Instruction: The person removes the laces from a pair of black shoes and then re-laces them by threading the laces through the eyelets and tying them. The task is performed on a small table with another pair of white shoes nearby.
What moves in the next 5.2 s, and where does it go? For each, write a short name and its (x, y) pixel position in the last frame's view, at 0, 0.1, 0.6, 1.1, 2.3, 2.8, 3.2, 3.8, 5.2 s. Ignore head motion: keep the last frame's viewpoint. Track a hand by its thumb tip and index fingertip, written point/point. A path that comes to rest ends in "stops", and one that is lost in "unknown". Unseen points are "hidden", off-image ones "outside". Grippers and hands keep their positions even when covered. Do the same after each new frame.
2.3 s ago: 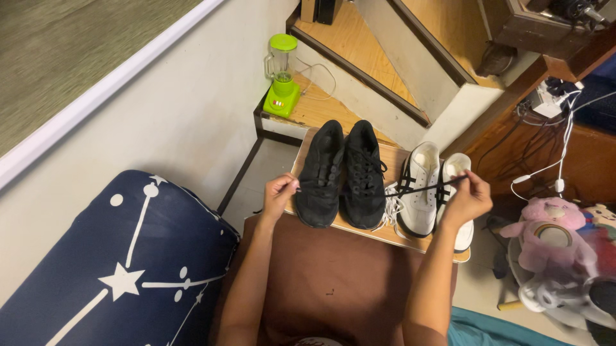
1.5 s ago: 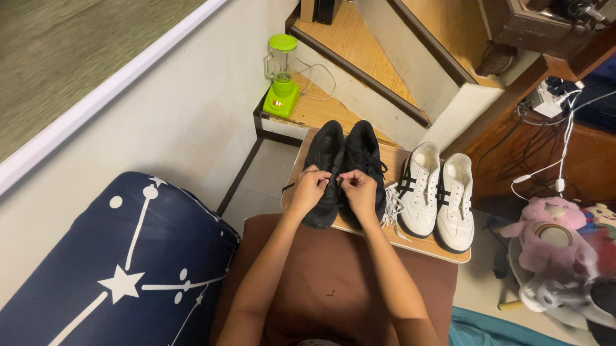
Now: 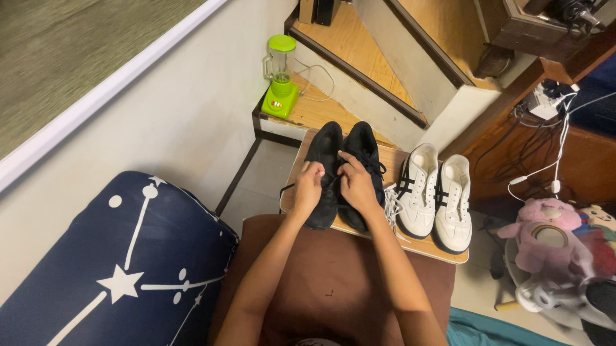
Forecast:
black shoelace: (332, 177) (332, 177) (327, 172) (338, 161) (331, 170) (337, 157) (339, 154) (334, 168) (334, 164)
left hand: (321, 172)/(322, 170) (316, 167)/(317, 166) (332, 180)/(324, 172) (334, 187)/(331, 185) (332, 186)/(329, 185) (319, 174)/(321, 171) (319, 194)/(329, 169) (313, 190)/(315, 165) (322, 179)/(322, 177)
right hand: (346, 176)/(341, 174) (342, 175)/(341, 175) (332, 169)/(332, 166) (352, 130)/(350, 129) (339, 168)/(336, 166) (347, 134)/(347, 136) (357, 121)/(357, 124) (343, 163)/(332, 161) (343, 146)/(343, 146)

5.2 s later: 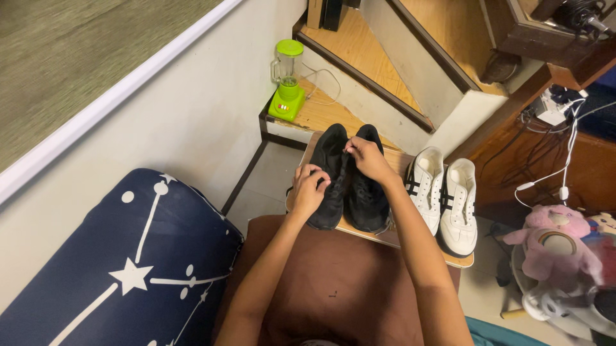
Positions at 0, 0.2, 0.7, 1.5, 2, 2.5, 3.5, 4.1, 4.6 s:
black shoelace: (340, 167) (339, 168) (333, 172) (324, 177) (316, 180) (308, 174) (303, 179) (288, 207) (294, 197)
left hand: (327, 182)/(327, 180) (318, 179)/(318, 173) (308, 180)/(306, 178) (306, 179)/(306, 174) (304, 175)/(304, 174) (297, 169)/(299, 167) (276, 172)/(279, 162) (267, 171)/(270, 163) (293, 182)/(294, 173)
right hand: (349, 150)/(349, 150) (350, 149)/(350, 150) (352, 147)/(353, 150) (340, 166)/(337, 158) (334, 178)/(323, 176) (335, 185)/(329, 185) (337, 201)/(342, 199) (336, 195)/(335, 189) (306, 187)/(302, 178)

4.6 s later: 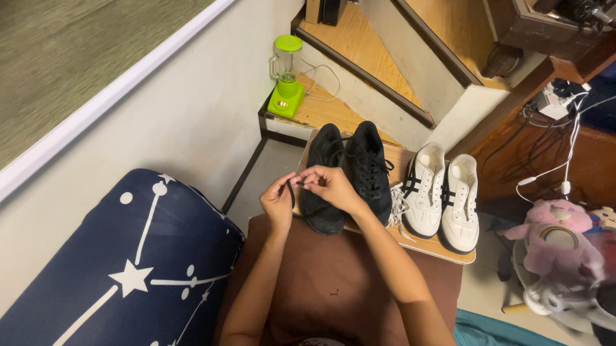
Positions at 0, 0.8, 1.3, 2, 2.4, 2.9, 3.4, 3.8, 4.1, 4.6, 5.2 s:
black shoelace: (294, 195) (308, 199) (309, 198) (311, 196) (312, 195) (315, 188) (319, 188) (320, 186) (321, 184) (348, 154) (377, 151)
left hand: (292, 179)/(293, 171) (311, 182)/(307, 183) (316, 185)/(313, 183) (305, 184)/(305, 171) (310, 183)/(308, 169) (314, 183)/(312, 171) (325, 189)/(310, 173) (325, 189)/(313, 185) (322, 186)/(311, 185) (318, 186)/(310, 185) (318, 184)/(309, 171)
right hand: (306, 185)/(301, 175) (329, 183)/(330, 181) (327, 186)/(325, 181) (325, 188)/(322, 180) (324, 187)/(322, 180) (321, 188)/(320, 180) (327, 181)/(327, 180) (328, 176)/(327, 176) (325, 174)/(324, 173) (391, 122)/(390, 119) (461, 122)/(467, 121)

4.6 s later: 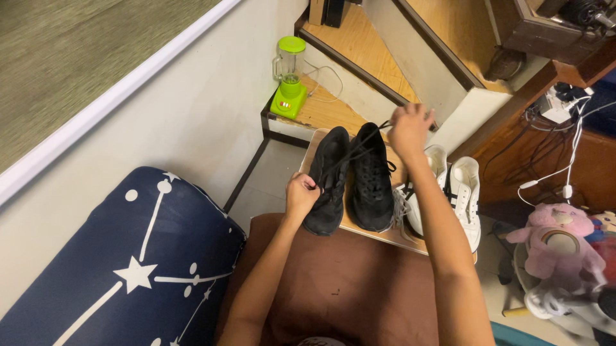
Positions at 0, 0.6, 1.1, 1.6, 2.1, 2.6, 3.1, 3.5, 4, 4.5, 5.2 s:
black shoelace: (351, 156) (380, 153) (339, 170) (323, 177) (331, 171) (336, 163) (337, 160) (336, 169) (334, 175) stops
left hand: (321, 186)/(313, 186) (321, 185)/(313, 172) (304, 179)/(308, 172) (306, 178)/(307, 172) (310, 179)/(310, 174) (316, 184)/(317, 176) (326, 185)/(320, 166) (327, 172)/(326, 167) (323, 161)/(323, 161) (320, 159)/(323, 156) (329, 167)/(325, 158)
right hand: (394, 124)/(393, 121) (464, 125)/(470, 124) (351, 162)/(351, 160) (330, 172)/(331, 170) (341, 148)/(345, 150) (352, 135)/(349, 141) (350, 135)/(348, 139) (344, 153)/(351, 145) (349, 170)/(344, 163) (350, 166)/(346, 157) (356, 163)/(367, 152)

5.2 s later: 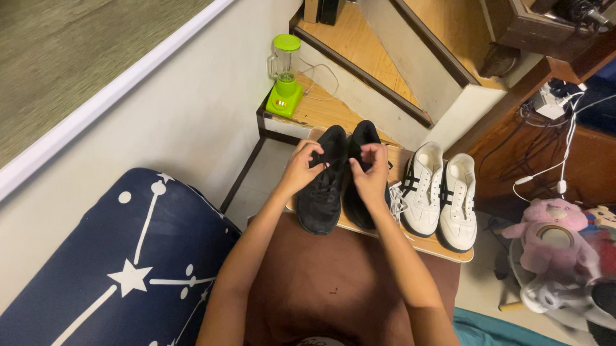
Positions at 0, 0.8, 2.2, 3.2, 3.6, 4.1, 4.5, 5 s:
black shoelace: (329, 173) (329, 173) (329, 173) (336, 167) (338, 160) (300, 161) (329, 183) (344, 184)
left hand: (324, 165)/(319, 155) (321, 189)/(314, 171) (310, 186)/(314, 175) (334, 166)/(332, 156) (330, 163)/(333, 150) (262, 145)/(257, 137) (251, 158)/(238, 146) (341, 177)/(346, 173)
right hand: (351, 160)/(362, 149) (324, 175)/(330, 156) (348, 160)/(352, 157) (396, 187)/(396, 185) (346, 201)/(345, 186) (354, 193)/(360, 174) (392, 190)/(392, 177) (392, 195)/(390, 184)

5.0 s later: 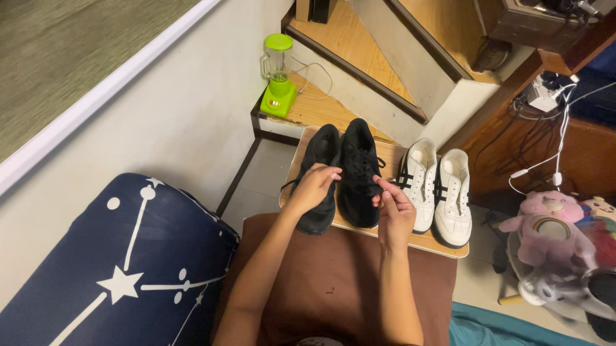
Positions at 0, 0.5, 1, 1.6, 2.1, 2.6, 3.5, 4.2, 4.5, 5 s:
black shoelace: (337, 183) (350, 186) (370, 193) (370, 200) (334, 196) (332, 179) (329, 176) (324, 166) (332, 174) (347, 148)
left hand: (334, 176)/(339, 171) (324, 184)/(328, 178) (339, 198)/(339, 194) (306, 206)/(308, 204) (320, 178)/(320, 180) (324, 175)/(328, 169) (323, 174)/(326, 172) (320, 167)/(314, 165) (331, 184)/(328, 182) (330, 185)/(328, 184)
right hand: (385, 192)/(382, 181) (401, 194)/(401, 183) (425, 197)/(440, 185) (449, 190)/(453, 183) (364, 183)/(356, 172) (345, 180)/(340, 175) (344, 176)/(333, 168) (328, 159)/(333, 162) (337, 147)/(336, 148) (385, 106)/(386, 107)

